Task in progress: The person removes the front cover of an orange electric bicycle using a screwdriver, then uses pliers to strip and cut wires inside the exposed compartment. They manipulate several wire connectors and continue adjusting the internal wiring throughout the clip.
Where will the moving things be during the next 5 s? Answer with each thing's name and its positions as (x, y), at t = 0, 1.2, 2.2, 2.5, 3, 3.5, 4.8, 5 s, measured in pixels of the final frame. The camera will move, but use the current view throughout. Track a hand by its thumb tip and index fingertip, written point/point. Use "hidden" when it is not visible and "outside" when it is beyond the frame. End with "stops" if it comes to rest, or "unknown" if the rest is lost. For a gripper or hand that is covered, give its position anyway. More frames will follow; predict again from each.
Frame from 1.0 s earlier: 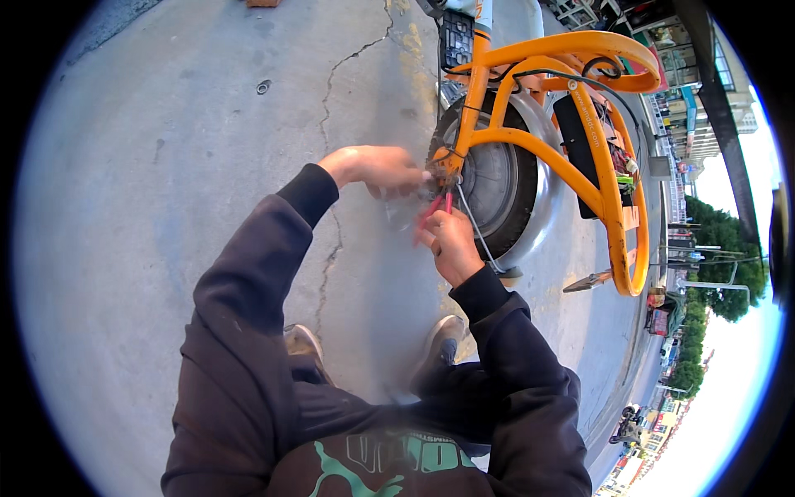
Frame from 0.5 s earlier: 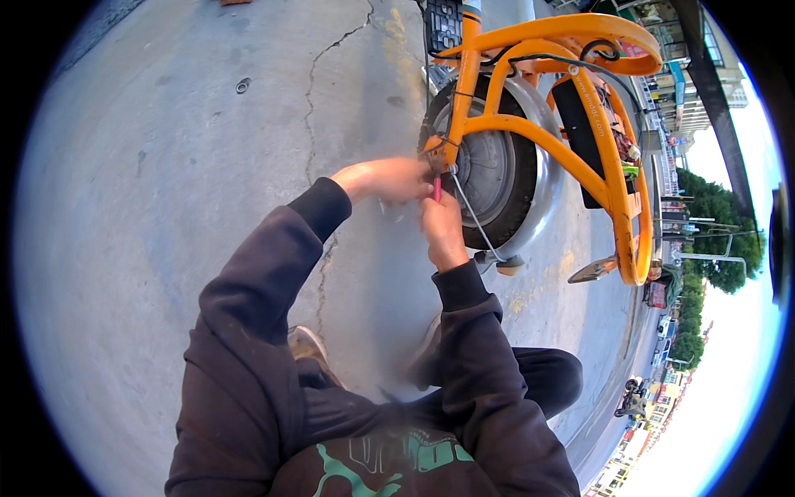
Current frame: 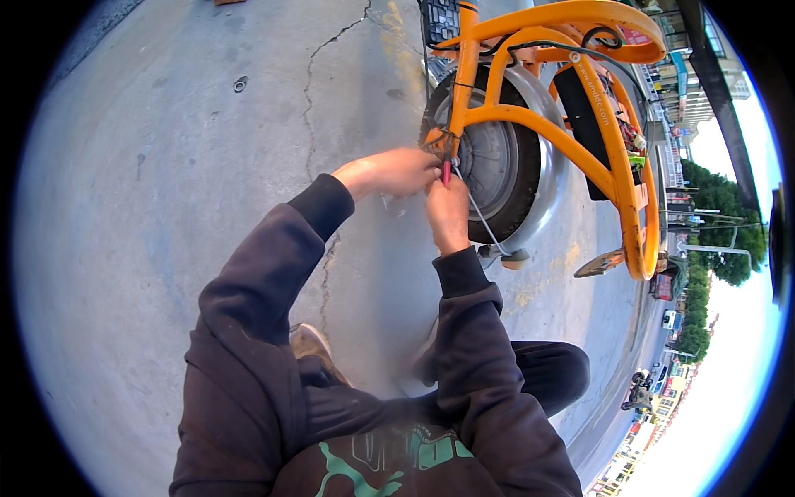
red-handled pliers: (446, 169) (444, 187) (459, 114) (459, 115) (450, 121) (408, 256) (398, 279) (398, 283)
left hand: (438, 175)/(438, 174) (455, 107)/(444, 91) (456, 98)/(459, 98) (455, 104)/(457, 99) (433, 89)/(444, 91) (461, 82)/(457, 87) (437, 84)/(447, 92) (440, 89)/(453, 98)
right hand: (435, 178)/(426, 177) (436, 195)/(423, 190) (453, 112)/(444, 126) (448, 122)/(444, 132) (435, 121)/(426, 137) (397, 262)/(410, 265) (390, 289)/(397, 294) (391, 293)/(399, 297)

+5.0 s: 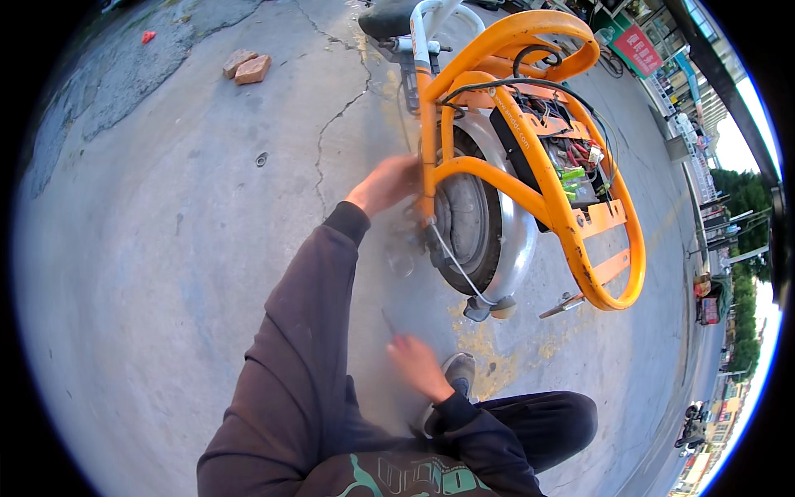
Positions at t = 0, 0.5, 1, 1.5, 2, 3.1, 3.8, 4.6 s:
red-handled pliers: (395, 337) (392, 335) (406, 349) (403, 354) stops
long black cable: (457, 92) (457, 92) (457, 92) (457, 92) (468, 99) (341, 116) (314, 134) (300, 206)
left hand: (418, 153)/(436, 160) (356, 173)/(353, 159) (414, 177)/(416, 173) (345, 162)/(345, 166) (426, 143)/(432, 148) (335, 118)/(324, 137) (303, 112)/(305, 123) (208, 204)/(213, 200)
right hand: (389, 346)/(399, 351) (386, 343)/(395, 346) (395, 353)/(405, 354) (377, 375)/(387, 344) (550, 89)/(555, 82) (473, 140)/(474, 129) (472, 127)/(483, 117) (455, 136)/(468, 130)

